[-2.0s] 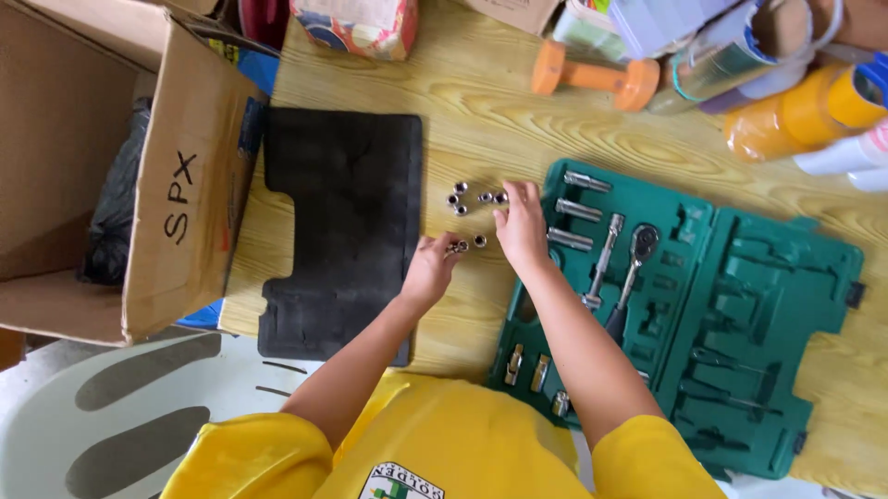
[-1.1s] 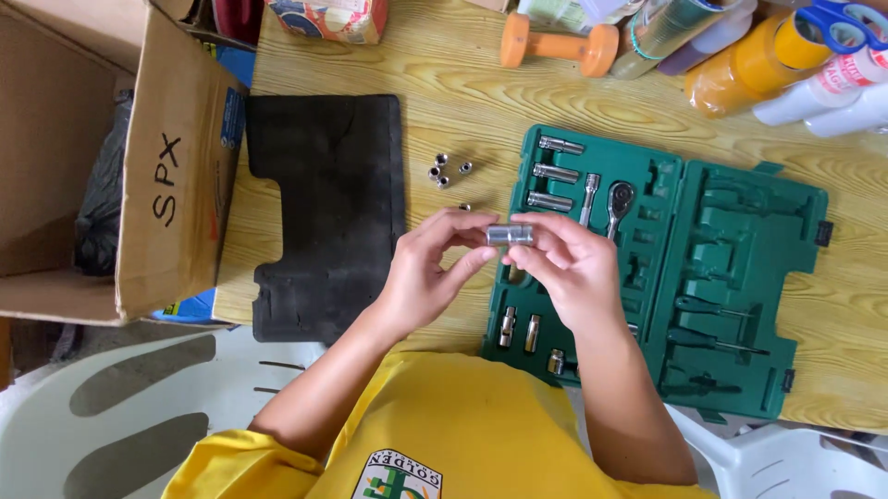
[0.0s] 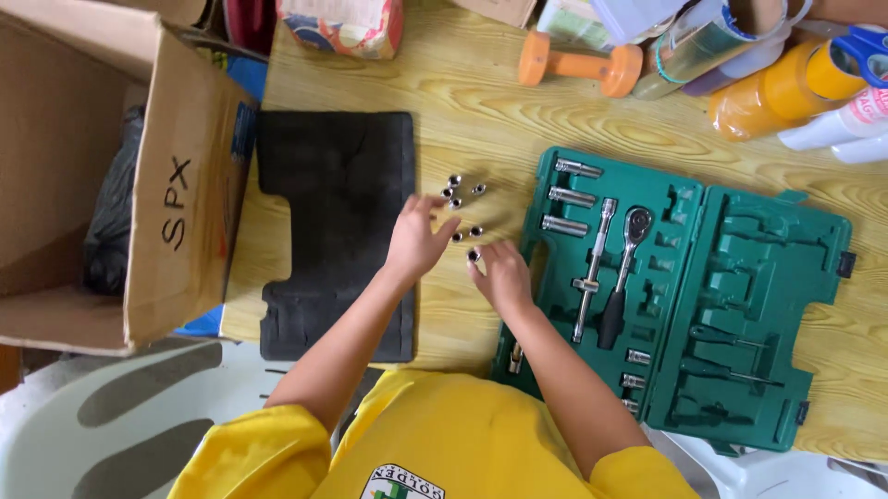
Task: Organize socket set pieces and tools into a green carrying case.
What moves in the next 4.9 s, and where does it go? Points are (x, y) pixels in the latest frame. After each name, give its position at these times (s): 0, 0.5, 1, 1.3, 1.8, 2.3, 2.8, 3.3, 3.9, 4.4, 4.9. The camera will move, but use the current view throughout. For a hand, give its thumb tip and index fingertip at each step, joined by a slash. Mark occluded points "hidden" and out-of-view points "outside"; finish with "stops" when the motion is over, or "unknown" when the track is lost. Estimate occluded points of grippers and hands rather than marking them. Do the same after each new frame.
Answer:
short chrome socket: (455, 180) (455, 172) (534, 284) (558, 376) (596, 428) (639, 396) (644, 336) (640, 330) (642, 329) (647, 340) (654, 340)
left hand: (457, 222)/(444, 208) (462, 181)/(444, 174) (521, 307)/(525, 267) (537, 404)/(549, 360) (578, 457)/(570, 432) (641, 409)/(637, 384) (645, 340)/(637, 337) (635, 332)/(627, 329) (637, 336)/(628, 331) (634, 349)/(625, 340) (485, 309)/(480, 305)
right hand: (473, 264)/(478, 251) (482, 269)/(493, 245) (544, 303)/(553, 292) (583, 382)/(574, 382) (628, 458)/(623, 453) (652, 413)/(643, 410) (656, 344)/(650, 340) (659, 341)/(653, 339) (657, 342)/(660, 341) (648, 348)/(654, 339) (510, 286)/(512, 285)

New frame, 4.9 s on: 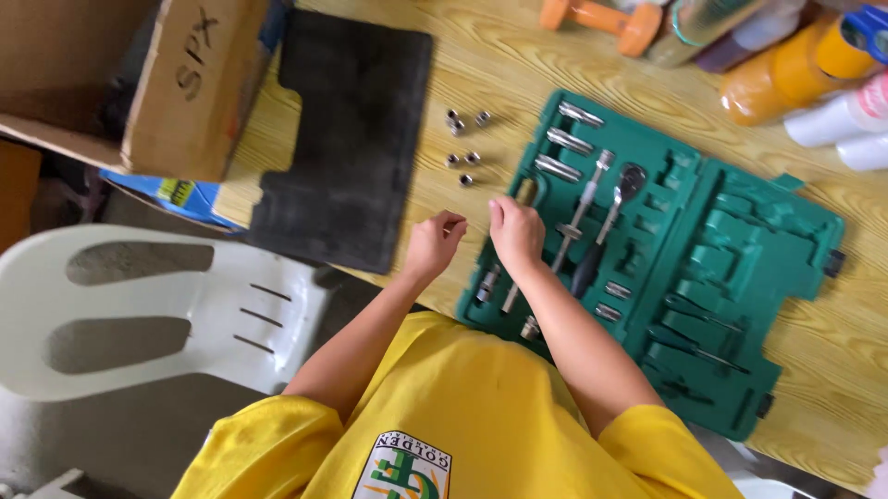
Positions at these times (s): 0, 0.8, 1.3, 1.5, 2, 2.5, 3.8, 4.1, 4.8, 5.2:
short chrome socket: (473, 158) (484, 163) (498, 188) (503, 198) (575, 254) (623, 281) (629, 275) (634, 276) (647, 280) (647, 280)
left hand: (464, 224)/(460, 222) (457, 166)/(458, 140) (480, 197)/(489, 168) (483, 209)/(491, 179) (563, 253)/(562, 241) (615, 279)/(616, 274) (600, 282)/(607, 273) (604, 276)/(600, 272) (447, 207)/(440, 212) (454, 197)/(456, 182)
right hand: (492, 205)/(494, 205) (489, 169)/(492, 162) (504, 203)/(508, 195) (505, 219)/(512, 210) (585, 268)/(587, 266) (635, 290)/(636, 288) (636, 287)/(648, 277) (620, 276)/(632, 287) (469, 192)/(466, 175) (483, 196)/(484, 178)

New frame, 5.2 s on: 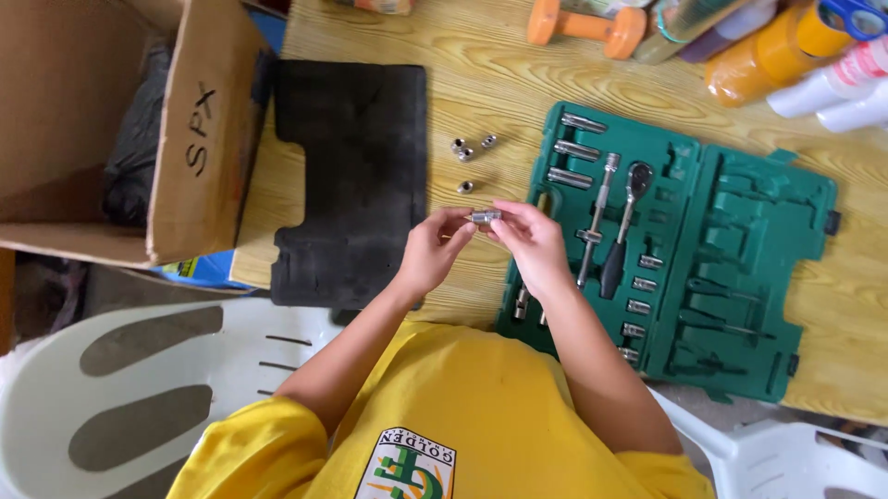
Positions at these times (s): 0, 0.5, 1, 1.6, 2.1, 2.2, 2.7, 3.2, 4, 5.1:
short chrome socket: (484, 216) (532, 245) (561, 264) (634, 290) (759, 315) (743, 309) (686, 274) (704, 278) (659, 255) (664, 252)
left hand: (472, 230)/(468, 213) (510, 255)/(515, 238) (537, 269)/(542, 251) (606, 305)/(611, 259) (729, 325)/(737, 299) (720, 321)/(727, 298) (681, 281)/(678, 265) (709, 299)/(699, 264) (651, 260)/(645, 255) (621, 256)/(611, 254)
right hand: (498, 224)/(495, 205) (549, 260)/(548, 229) (578, 270)/(576, 255) (639, 305)/(655, 299) (760, 329)/(776, 325) (742, 324)/(750, 318) (690, 280)/(684, 279) (690, 284)/(690, 261) (662, 261)/(665, 254) (633, 264)/(635, 257)

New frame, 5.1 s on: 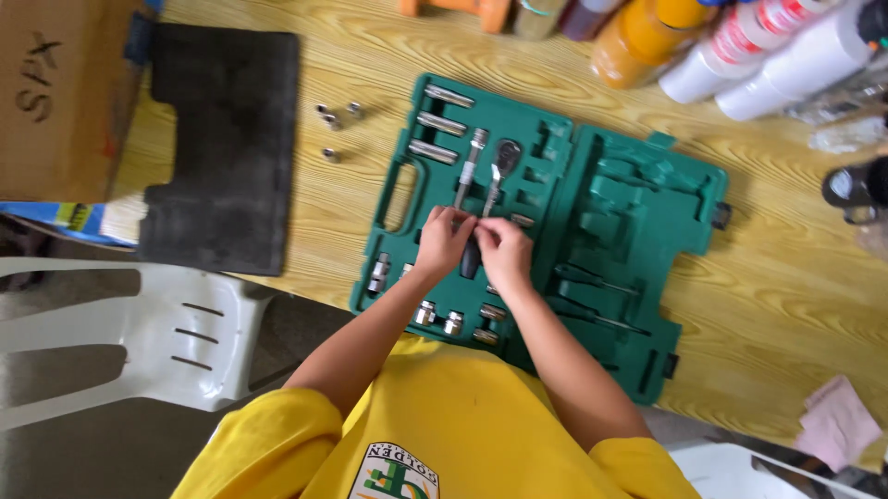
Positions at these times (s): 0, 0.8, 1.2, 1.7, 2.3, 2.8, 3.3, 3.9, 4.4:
short chrome socket: (330, 154) (323, 153) (333, 167) (315, 184) (380, 231) (512, 232) (532, 221) (539, 197) (539, 200)
left hand: (471, 221)/(465, 219) (321, 187)/(318, 185) (316, 177)/(316, 162) (294, 197)/(305, 168) (355, 238)/(357, 229) (496, 232)/(495, 225) (523, 223)/(518, 220) (529, 196)/(527, 199) (530, 197)/(527, 201)
right hand: (479, 229)/(483, 222) (322, 165)/(314, 137) (337, 170)/(341, 158) (315, 196)/(324, 180) (386, 248)/(390, 240) (521, 250)/(522, 245) (546, 227)/(542, 226) (552, 200)/(549, 202) (550, 199)/(548, 205)

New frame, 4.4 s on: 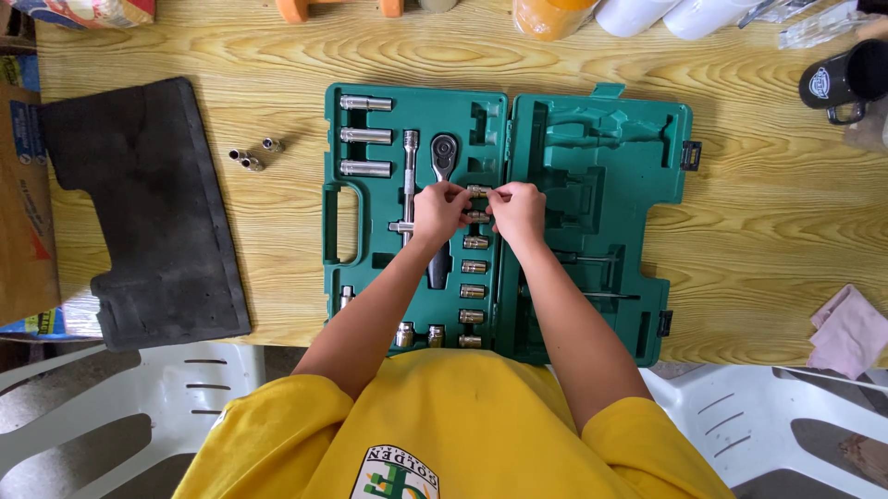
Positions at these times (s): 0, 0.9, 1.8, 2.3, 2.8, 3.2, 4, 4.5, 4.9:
small chrome socket: (251, 162) (251, 162) (253, 192) (186, 247) (162, 320) (168, 346) (234, 226) (235, 209) (243, 214)
small chrome socket: (237, 154) (237, 154) (237, 154) (237, 154) (237, 154) (237, 154) (237, 154) (237, 154) (224, 168)
left hand: (468, 192)/(467, 195) (311, 236)/(311, 232) (224, 216)/(222, 201) (164, 273)/(166, 239) (148, 340)/(142, 310) (152, 369)/(146, 335) (245, 229)/(235, 214) (246, 216)/(231, 201) (218, 197)/(204, 183)
right hand: (488, 190)/(489, 196) (310, 220)/(321, 220) (250, 192)/(253, 184) (182, 261)/(180, 241) (166, 341)/(156, 334) (181, 364)/(169, 364) (234, 212)/(235, 204) (241, 180)/(232, 146) (208, 176)/(201, 162)

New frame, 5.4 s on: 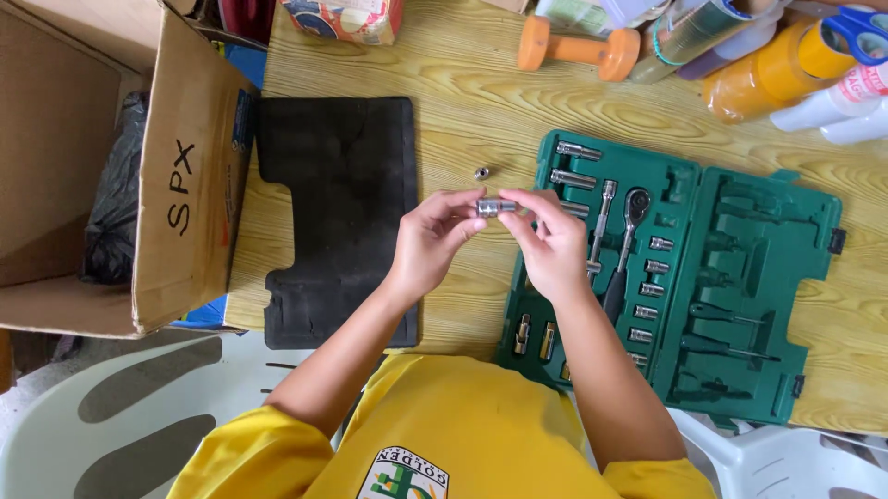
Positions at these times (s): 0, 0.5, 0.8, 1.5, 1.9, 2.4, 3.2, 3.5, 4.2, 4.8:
small chrome socket: (495, 207) (510, 291) (530, 346) (559, 370) (600, 365) (703, 305) (671, 229) (674, 223) (681, 229) (686, 229)
left hand: (481, 225)/(480, 193) (498, 316)/(503, 284) (516, 367)/(518, 349) (542, 389)/(546, 363) (581, 382)/(579, 366) (685, 311)/(675, 304) (657, 233)/(648, 228) (657, 226)/(648, 222) (655, 227)/(645, 223) (501, 247)/(493, 245)
right hand: (501, 221)/(503, 195) (528, 309)/(530, 307) (547, 362)/(555, 348) (578, 386)/(590, 384) (605, 382)/(621, 378) (707, 319)/(713, 310) (671, 230)/(667, 230) (672, 224)/(673, 224) (672, 230)/(675, 230) (525, 245)/(524, 244)

